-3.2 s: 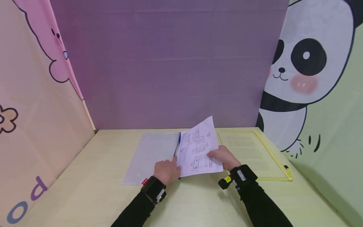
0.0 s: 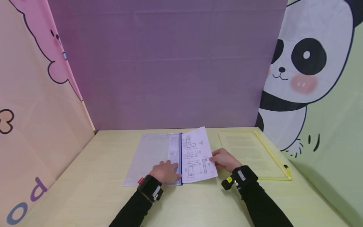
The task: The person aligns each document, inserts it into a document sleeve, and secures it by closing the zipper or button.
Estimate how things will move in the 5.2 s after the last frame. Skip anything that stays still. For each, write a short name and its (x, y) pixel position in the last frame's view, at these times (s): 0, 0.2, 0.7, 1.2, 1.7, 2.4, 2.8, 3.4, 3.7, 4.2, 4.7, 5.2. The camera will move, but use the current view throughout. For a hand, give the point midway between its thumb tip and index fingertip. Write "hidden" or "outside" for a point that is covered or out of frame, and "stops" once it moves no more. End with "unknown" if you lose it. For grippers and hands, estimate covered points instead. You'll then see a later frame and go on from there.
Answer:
white printed sheet with diagrams: (191, 157) (191, 157) (190, 158) (188, 157) (184, 157) (185, 158) (186, 159) (186, 158) (185, 158) (182, 158) (181, 158) (185, 159)
clear document sleeve with blue zipper: (157, 158) (157, 158) (157, 158) (157, 158) (158, 158) (159, 159) (161, 159) (163, 159) (163, 159) (164, 159) (165, 160) (167, 160)
right hand: (209, 159) (210, 159) (211, 161) (209, 162) (204, 163) (206, 163) (208, 163) (208, 163) (207, 164) (204, 165) (203, 165) (207, 165)

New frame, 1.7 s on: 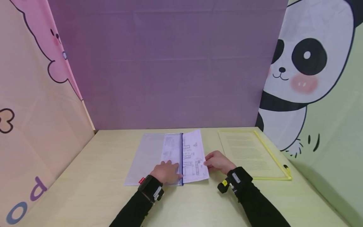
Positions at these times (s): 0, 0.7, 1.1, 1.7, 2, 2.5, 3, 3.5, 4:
clear document sleeve with blue zipper: (158, 158) (159, 159) (161, 159) (163, 159) (163, 159) (164, 159) (165, 159) (167, 160) (169, 160)

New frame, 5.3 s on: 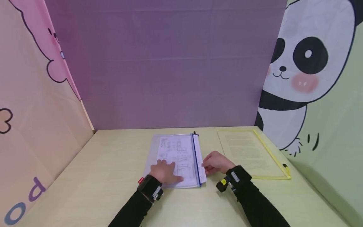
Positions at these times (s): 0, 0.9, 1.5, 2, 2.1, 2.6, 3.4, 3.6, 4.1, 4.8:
white printed sheet with diagrams: (180, 159) (178, 158) (177, 158) (176, 158) (175, 158) (174, 160) (172, 163) (173, 164) stops
right hand: (203, 165) (199, 167) (199, 167) (199, 167) (199, 167) (196, 171) (199, 171) (207, 163) (214, 151) (218, 153)

